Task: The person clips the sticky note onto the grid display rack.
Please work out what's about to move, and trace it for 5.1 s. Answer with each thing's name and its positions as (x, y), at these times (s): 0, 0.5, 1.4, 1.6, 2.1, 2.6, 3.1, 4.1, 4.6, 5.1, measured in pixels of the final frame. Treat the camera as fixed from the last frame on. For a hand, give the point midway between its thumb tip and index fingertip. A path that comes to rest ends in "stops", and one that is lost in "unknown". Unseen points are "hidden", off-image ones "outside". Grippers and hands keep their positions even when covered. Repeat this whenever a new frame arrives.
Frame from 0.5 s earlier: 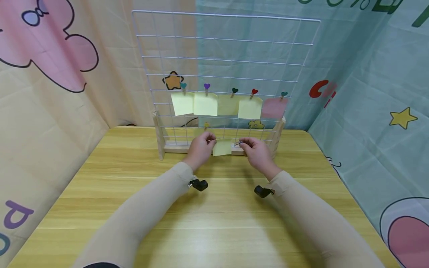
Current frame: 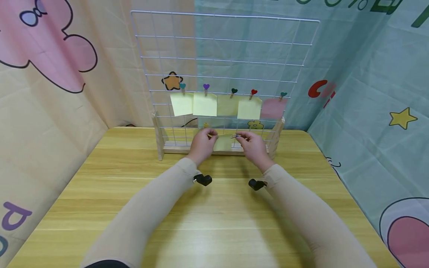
right hand: (234, 135) (233, 131) (232, 128) stops

